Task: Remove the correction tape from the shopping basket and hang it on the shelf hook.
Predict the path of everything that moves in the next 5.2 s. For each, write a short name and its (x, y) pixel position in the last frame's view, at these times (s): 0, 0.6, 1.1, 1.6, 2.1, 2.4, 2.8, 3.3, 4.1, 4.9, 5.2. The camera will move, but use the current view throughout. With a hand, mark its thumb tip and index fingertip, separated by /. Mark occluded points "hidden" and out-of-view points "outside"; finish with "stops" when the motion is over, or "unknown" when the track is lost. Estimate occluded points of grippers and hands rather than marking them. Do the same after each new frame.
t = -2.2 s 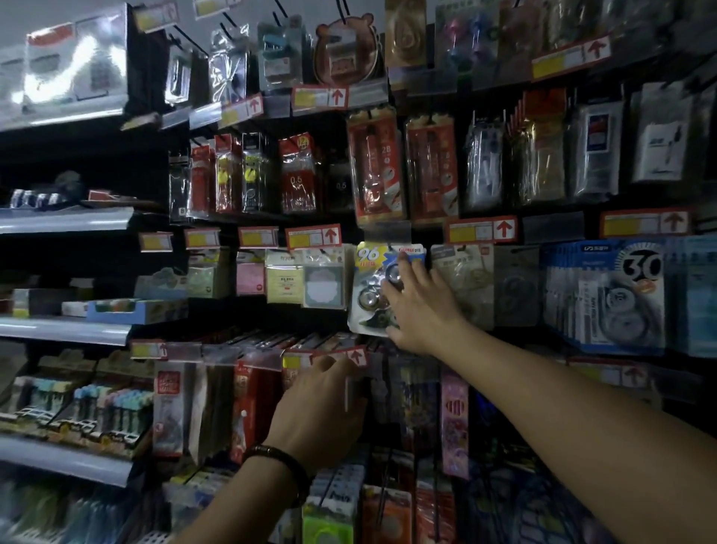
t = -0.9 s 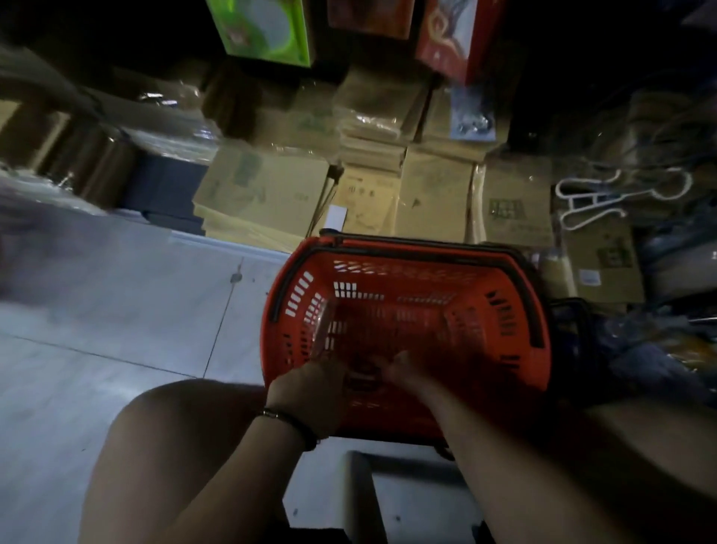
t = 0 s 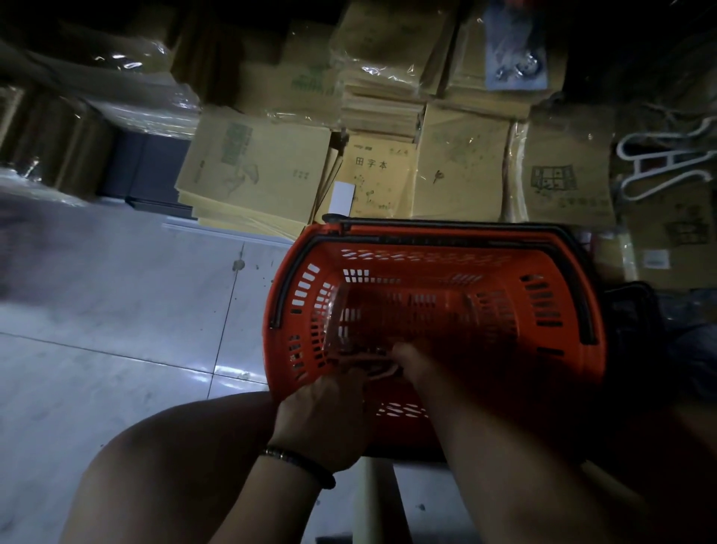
yellow and blue 96 correction tape multipack: hidden (412, 395) (445, 462) hidden hidden hidden hidden hidden hidden hidden hidden
yellow and blue 96 correction tape multipack: hidden (393, 336) (427, 379) hidden hidden hidden hidden hidden hidden hidden hidden
left hand: (373, 398)/(370, 374) (365, 329)/(324, 295) (346, 377)/(338, 347) unknown
right hand: (384, 352)/(385, 350) (436, 351)/(439, 313) (457, 423)/(462, 370) unknown

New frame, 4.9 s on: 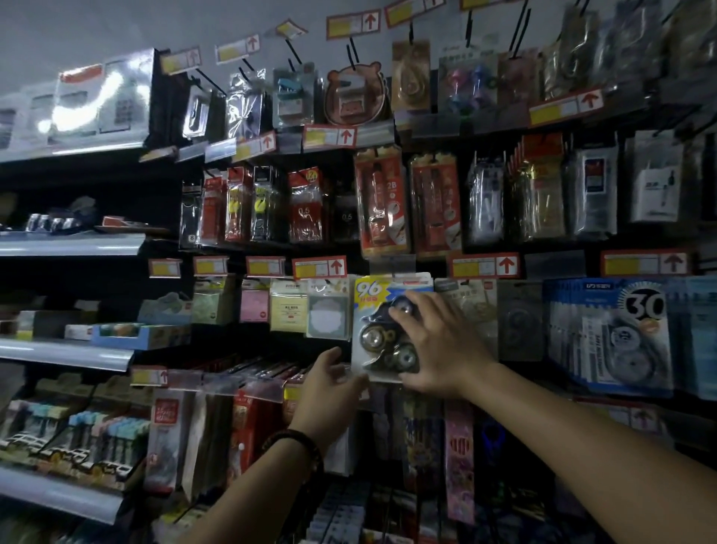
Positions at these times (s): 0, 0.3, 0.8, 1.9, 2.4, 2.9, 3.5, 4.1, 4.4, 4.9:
white single correction tape pack: hidden hidden hidden hidden hidden hidden outside outside outside (473, 369)
left hand: (368, 371)/(344, 345) (359, 384)/(358, 366) (358, 428)/(364, 413) outside unknown
right hand: (398, 382)/(398, 311) (396, 363)/(396, 295) (397, 371)/(395, 310) outside unknown

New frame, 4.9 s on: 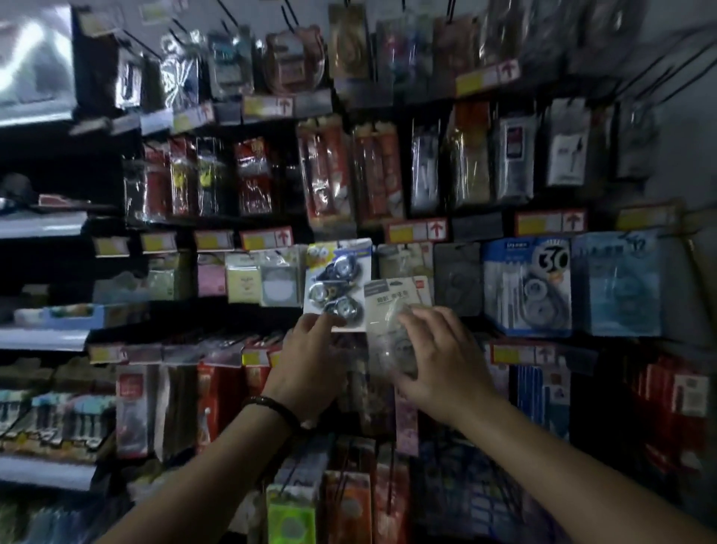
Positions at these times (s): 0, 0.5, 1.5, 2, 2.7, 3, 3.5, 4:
white single correction tape pack: (400, 325) (408, 284) (406, 282) (413, 282) stops
left hand: (342, 350)/(346, 319) (367, 340)/(362, 268) (366, 333)/(368, 270) (368, 330)/(372, 266) (480, 364)/(489, 309) (494, 365)/(501, 311) (528, 373)/(535, 311) (515, 380)/(520, 319)
right hand: (389, 362)/(403, 314) (402, 318)/(410, 275) (411, 320)/(404, 271) (435, 319)/(434, 272) (511, 319)/(522, 282) (509, 319)/(517, 283) (589, 324)/(618, 283) (577, 319)/(613, 279)

